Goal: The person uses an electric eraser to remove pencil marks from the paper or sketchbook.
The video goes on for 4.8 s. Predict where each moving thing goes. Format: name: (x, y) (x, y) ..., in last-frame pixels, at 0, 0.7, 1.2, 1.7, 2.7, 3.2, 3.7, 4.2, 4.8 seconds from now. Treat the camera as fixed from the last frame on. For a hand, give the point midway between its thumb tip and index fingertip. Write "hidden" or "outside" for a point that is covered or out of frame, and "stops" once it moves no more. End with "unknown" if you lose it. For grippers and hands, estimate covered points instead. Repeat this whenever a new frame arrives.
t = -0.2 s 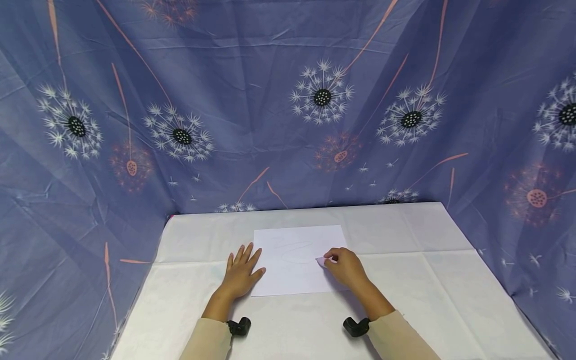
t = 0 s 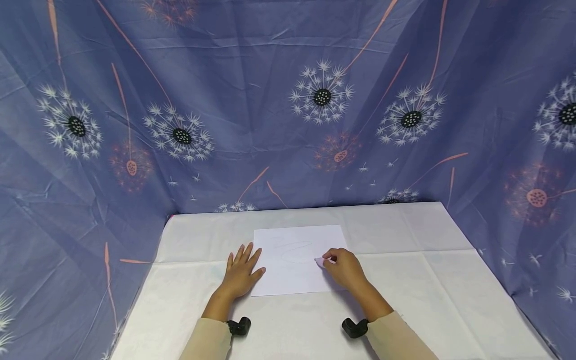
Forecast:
light purple electric eraser: (322, 262) (317, 264) (314, 265) (312, 265) (306, 265) (308, 265) (310, 265) (303, 263) (298, 262)
right hand: (328, 262) (324, 264) (321, 266) (319, 266) (312, 266) (314, 266) (316, 266) (309, 265) (304, 265)

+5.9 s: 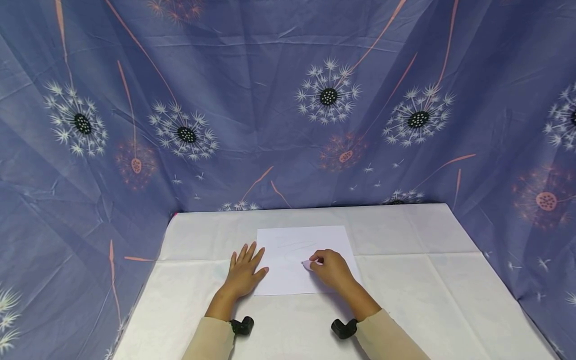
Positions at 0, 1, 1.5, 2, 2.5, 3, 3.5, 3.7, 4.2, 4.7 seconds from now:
light purple electric eraser: (309, 264) (314, 264) (307, 264) (299, 262) (298, 262) (296, 262) (296, 261) (295, 261) (293, 260) (292, 256)
right hand: (315, 265) (320, 266) (314, 266) (306, 264) (304, 264) (303, 263) (302, 262) (301, 262) (299, 261) (298, 258)

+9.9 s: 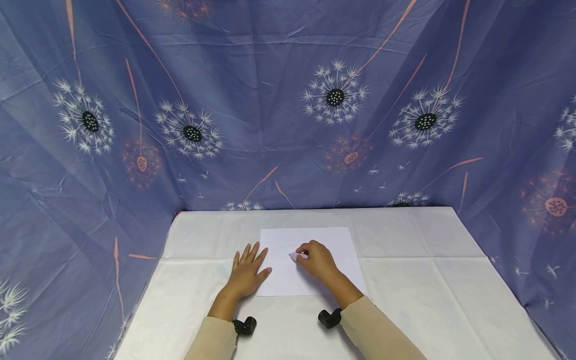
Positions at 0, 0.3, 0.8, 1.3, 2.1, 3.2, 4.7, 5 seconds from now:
light purple electric eraser: (297, 256) (301, 254) (299, 255) (300, 255) (301, 255) (304, 254) (309, 252) (312, 252)
right hand: (302, 257) (306, 255) (304, 256) (303, 256) (306, 256) (309, 254) (314, 253) (314, 252)

